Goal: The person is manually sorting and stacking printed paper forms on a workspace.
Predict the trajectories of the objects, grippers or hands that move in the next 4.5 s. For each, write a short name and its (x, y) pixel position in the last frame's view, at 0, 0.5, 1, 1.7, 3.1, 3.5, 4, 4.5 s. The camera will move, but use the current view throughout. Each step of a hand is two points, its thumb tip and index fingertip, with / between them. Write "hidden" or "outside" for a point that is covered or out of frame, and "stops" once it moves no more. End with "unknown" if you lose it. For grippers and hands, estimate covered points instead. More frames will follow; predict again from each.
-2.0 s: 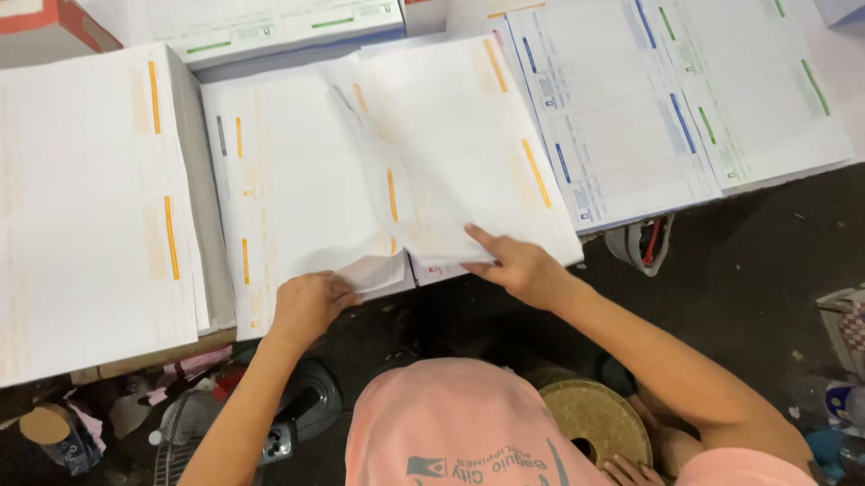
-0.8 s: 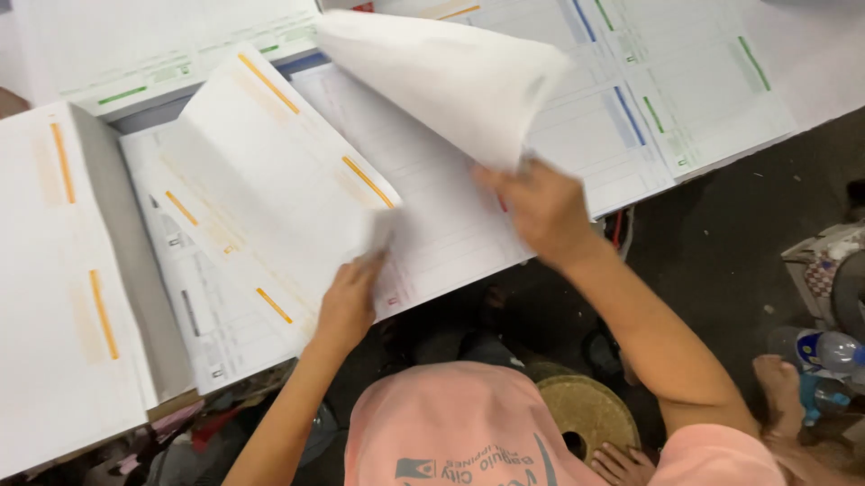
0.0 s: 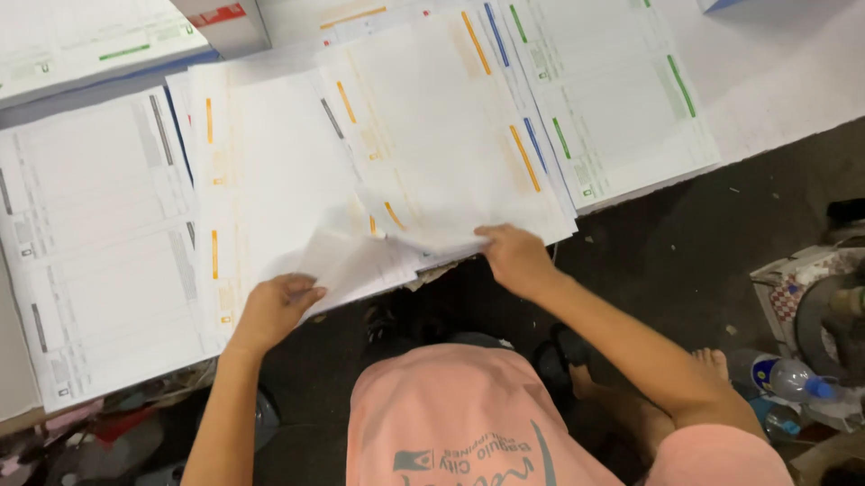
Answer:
thick bundle of collated forms: (446, 135) (431, 121) (468, 123) (601, 74) (652, 32) (621, 71) (647, 58) (680, 16)
thin set of orange-topped forms: (277, 203) (288, 206) (244, 185) (453, 141) (541, 200) hidden hidden hidden
left hand: (321, 292)/(311, 284) (311, 286)/(301, 270) (222, 268)/(220, 238) (516, 239)/(510, 236) (599, 212)/(605, 203) (673, 196)/(687, 177) (619, 181)/(613, 179) (446, 225)/(430, 207)
right hand: (491, 251)/(483, 240) (492, 226)/(494, 225) (528, 179)/(527, 180) (617, 199)/(612, 175) (667, 161)/(658, 153) (647, 165)/(628, 150) (667, 178)/(659, 169) (745, 59)/outside

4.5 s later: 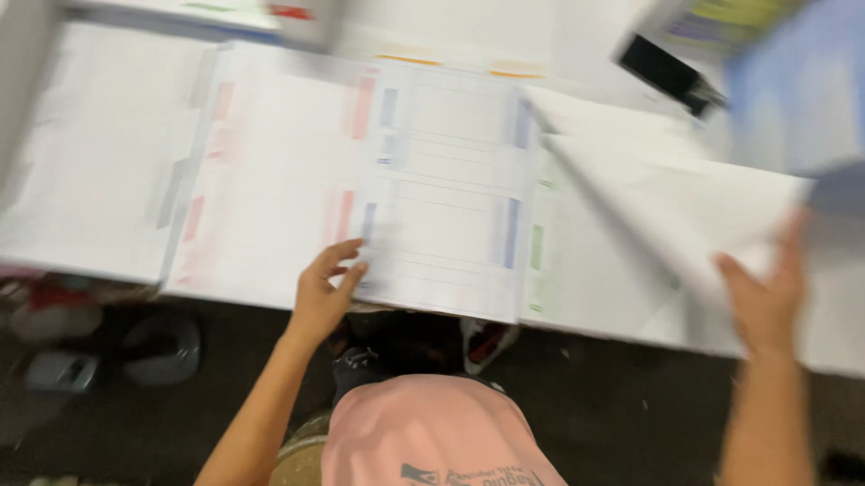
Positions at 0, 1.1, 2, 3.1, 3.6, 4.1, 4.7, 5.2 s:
thick bundle of collated forms: (676, 189) (539, 201) (530, 224) (607, 230) (634, 226) (721, 197) (644, 206) (658, 187)
thin set of orange-topped forms: hidden outside (31, 110) (377, 206) (392, 194) (466, 203) (509, 243) hidden
left hand: (364, 262)/(361, 239) (49, 246)/(64, 225) (120, 228)/(128, 218) (430, 317)/(444, 303) (422, 275)/(417, 276) (500, 320)/(526, 310) (574, 328)/(594, 310) (574, 336)/(579, 302)
right hand: (716, 257)/(774, 216) (499, 281)/(497, 267) (469, 293)/(468, 274) (626, 265)/(627, 246) (647, 299)/(657, 280) (808, 212)/(800, 189) (626, 317)/(620, 307) (689, 246)/(660, 190)

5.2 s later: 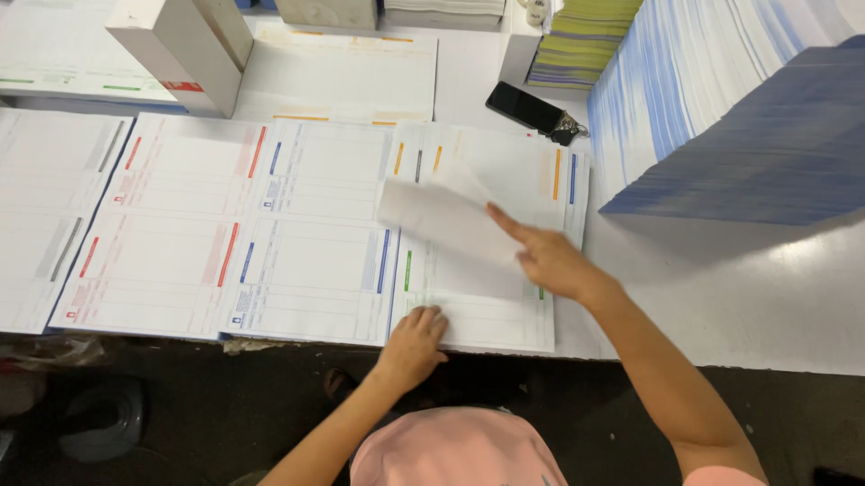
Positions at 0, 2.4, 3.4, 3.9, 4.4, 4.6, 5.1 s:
thick bundle of collated forms: (487, 209) (463, 244) (464, 242) (466, 237) (456, 237) (461, 239) (474, 229)
thin set of orange-topped forms: hidden hidden outside outside (121, 220) (143, 223) (155, 232)
right hand: (520, 259)/(490, 212) (432, 335)/(426, 314) (432, 322)/(423, 300) (432, 322)/(425, 299) (427, 323)/(417, 303) (435, 319)/(425, 300) (469, 306)/(470, 286)

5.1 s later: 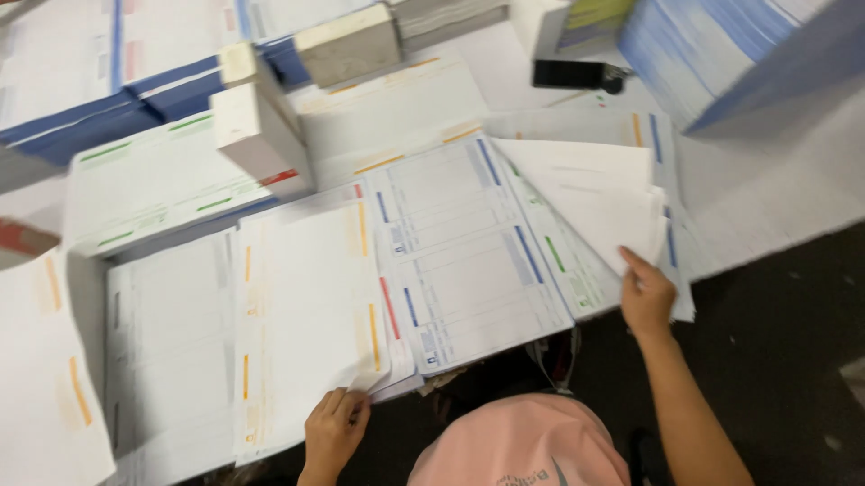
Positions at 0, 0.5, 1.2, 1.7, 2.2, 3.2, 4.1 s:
thick bundle of collated forms: (601, 196) (594, 197) (618, 196) (625, 174) (643, 165) (763, 22) (618, 145)
thin set of orange-topped forms: (311, 324) (319, 310) (302, 289) (426, 279) (440, 269) (545, 238) hidden
left hand: (365, 401)/(363, 395) (371, 401)/(370, 392) (304, 399)/(296, 397) (492, 330)/(518, 297) (514, 351)/(509, 342) (620, 298)/(640, 267) (629, 299)/(625, 276)
right hand: (630, 268)/(623, 249) (602, 288)/(587, 270) (631, 266)/(622, 249) (665, 232)/(657, 213) (693, 208)/(682, 189) (817, 70)/(785, 76) (672, 191)/(632, 172)

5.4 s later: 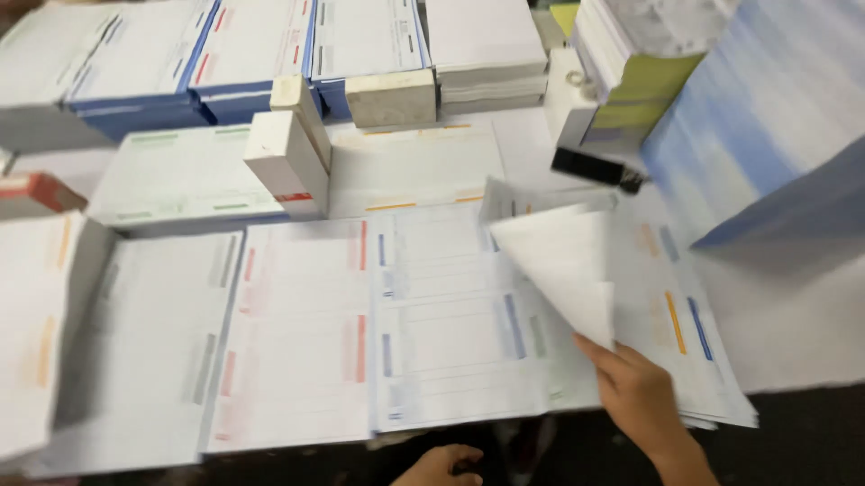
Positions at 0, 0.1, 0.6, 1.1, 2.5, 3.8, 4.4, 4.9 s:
thick bundle of collated forms: (608, 283) (584, 287) (541, 298) (543, 303) (543, 295) (540, 293) (546, 285) (574, 267)
thin set of orange-topped forms: (30, 331) (30, 331) (30, 331) (30, 331) (5, 323) (138, 351) (201, 321) (279, 326)
left hand: (476, 483)/(478, 457) (429, 483)/(431, 458) outside outside outside (158, 433)/(157, 430) (235, 399)/(246, 380) (322, 406)/(323, 397)
right hand: (600, 362)/(582, 337) (551, 365)/(532, 342) (505, 374)/(503, 370) (510, 368)/(505, 355) (509, 367)/(501, 355) (511, 367)/(501, 352) (510, 365)/(501, 350) (588, 345)/(578, 329)

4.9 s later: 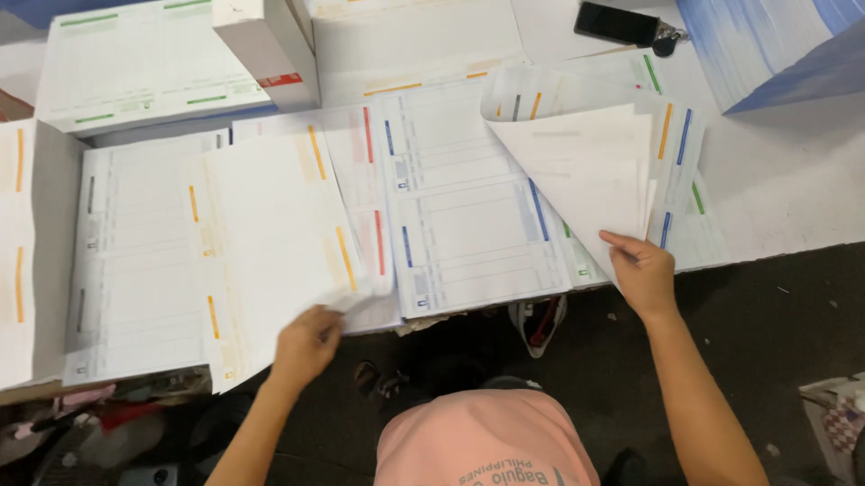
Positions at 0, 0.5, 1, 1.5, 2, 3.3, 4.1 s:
thick bundle of collated forms: (601, 169) (636, 192) (680, 170) (694, 162) (712, 130) (687, 120) (638, 149)
thin set of orange-topped forms: (277, 250) (321, 233) (472, 212) (514, 209) (610, 173) hidden hidden
left hand: (339, 325)/(339, 317) (351, 293)/(363, 270) (517, 297)/(515, 294) (522, 287)/(515, 284) (546, 254)/(579, 220) (537, 266)/(514, 254) (489, 258)/(466, 247)
right hand: (612, 248)/(602, 233) (665, 245)/(661, 226) (736, 220)/(729, 198) (759, 169)/(747, 150) (773, 93)/(757, 75) (717, 208)/(712, 203) (689, 199)/(692, 198)

